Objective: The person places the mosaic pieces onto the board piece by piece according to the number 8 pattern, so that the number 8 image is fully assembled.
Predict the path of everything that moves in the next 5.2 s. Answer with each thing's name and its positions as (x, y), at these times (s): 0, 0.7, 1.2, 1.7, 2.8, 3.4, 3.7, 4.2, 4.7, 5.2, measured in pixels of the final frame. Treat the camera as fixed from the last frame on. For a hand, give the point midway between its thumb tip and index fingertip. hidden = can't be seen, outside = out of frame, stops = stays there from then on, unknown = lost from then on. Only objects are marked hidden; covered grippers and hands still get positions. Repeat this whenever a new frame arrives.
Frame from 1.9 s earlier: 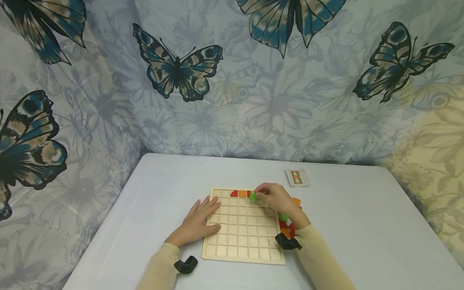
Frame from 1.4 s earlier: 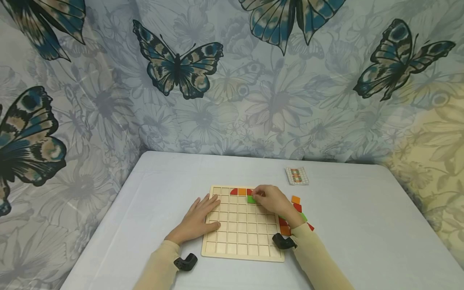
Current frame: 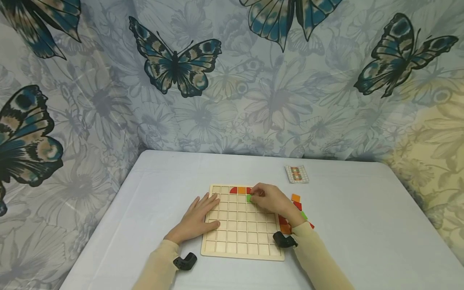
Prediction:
green square tile: (283, 213) (283, 213) (282, 207) (281, 197) (281, 196) (271, 188) (265, 186) (251, 182) (238, 184) (234, 190)
red quarter-circle tile: (280, 205) (280, 205) (281, 200) (282, 191) stops
right hand: (257, 197) (283, 201) (289, 203) (290, 193) (287, 197) (279, 188) (273, 185) (259, 182) (247, 184) (242, 189)

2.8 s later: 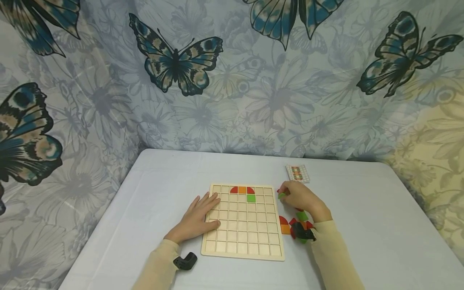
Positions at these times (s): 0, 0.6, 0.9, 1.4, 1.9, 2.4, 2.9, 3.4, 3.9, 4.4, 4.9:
green square tile: (282, 196) (272, 188) (266, 186) (251, 181) (239, 184) (235, 189) (234, 195) stops
right hand: (287, 197) (280, 188) (274, 185) (260, 182) (247, 184) (243, 189) (241, 193) (240, 195) (240, 195) (240, 196) (238, 185)

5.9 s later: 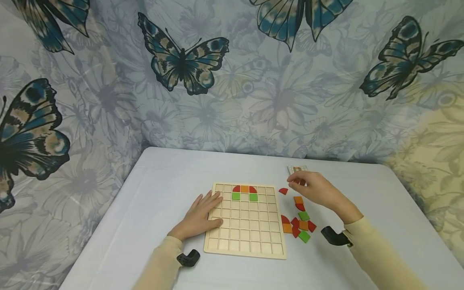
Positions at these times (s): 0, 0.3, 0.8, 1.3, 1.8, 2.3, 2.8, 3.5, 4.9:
red quarter-circle tile: (300, 207) (300, 207) (300, 207) (301, 202) (294, 195) (283, 192) (268, 192) (256, 199) (254, 205)
right hand: (295, 186) (303, 193) (308, 208) (308, 210) (298, 198) (288, 195) (273, 197) (259, 204) (258, 208)

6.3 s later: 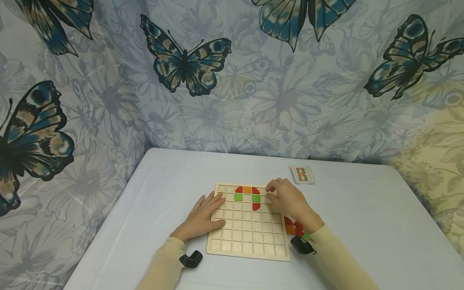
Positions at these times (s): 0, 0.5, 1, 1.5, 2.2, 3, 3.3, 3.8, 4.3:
red quarter-circle tile: (286, 192) (286, 192) (286, 192) (286, 192) (286, 192) (288, 194) (288, 194) (286, 189) (277, 184)
right hand: (273, 195) (288, 184) (293, 183) (294, 188) (292, 195) (296, 196) (296, 195) (293, 189) (284, 184)

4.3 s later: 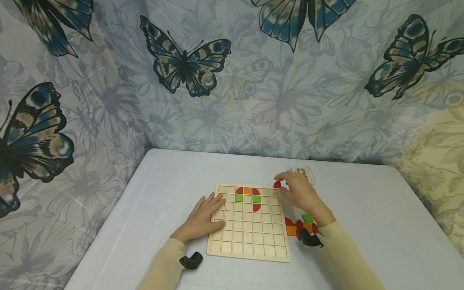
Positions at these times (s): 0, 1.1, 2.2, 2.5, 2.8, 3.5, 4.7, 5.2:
red quarter-circle tile: (277, 184) (255, 183) (241, 189) (239, 189) (238, 189) (237, 192) (237, 208) (238, 206)
right hand: (285, 184) (262, 186) (249, 190) (247, 189) (245, 189) (243, 192) (245, 209) (245, 206)

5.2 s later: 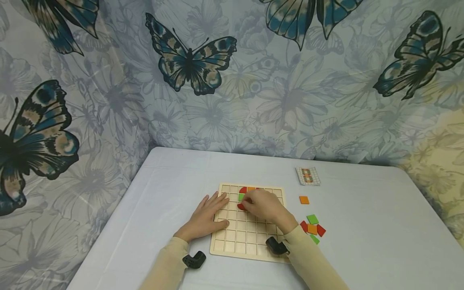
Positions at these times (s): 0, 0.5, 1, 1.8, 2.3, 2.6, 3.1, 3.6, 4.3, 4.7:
right hand: (249, 206) (250, 206) (247, 206) (249, 206) (250, 207) (251, 204) (258, 193) (267, 186) (300, 193) (308, 197)

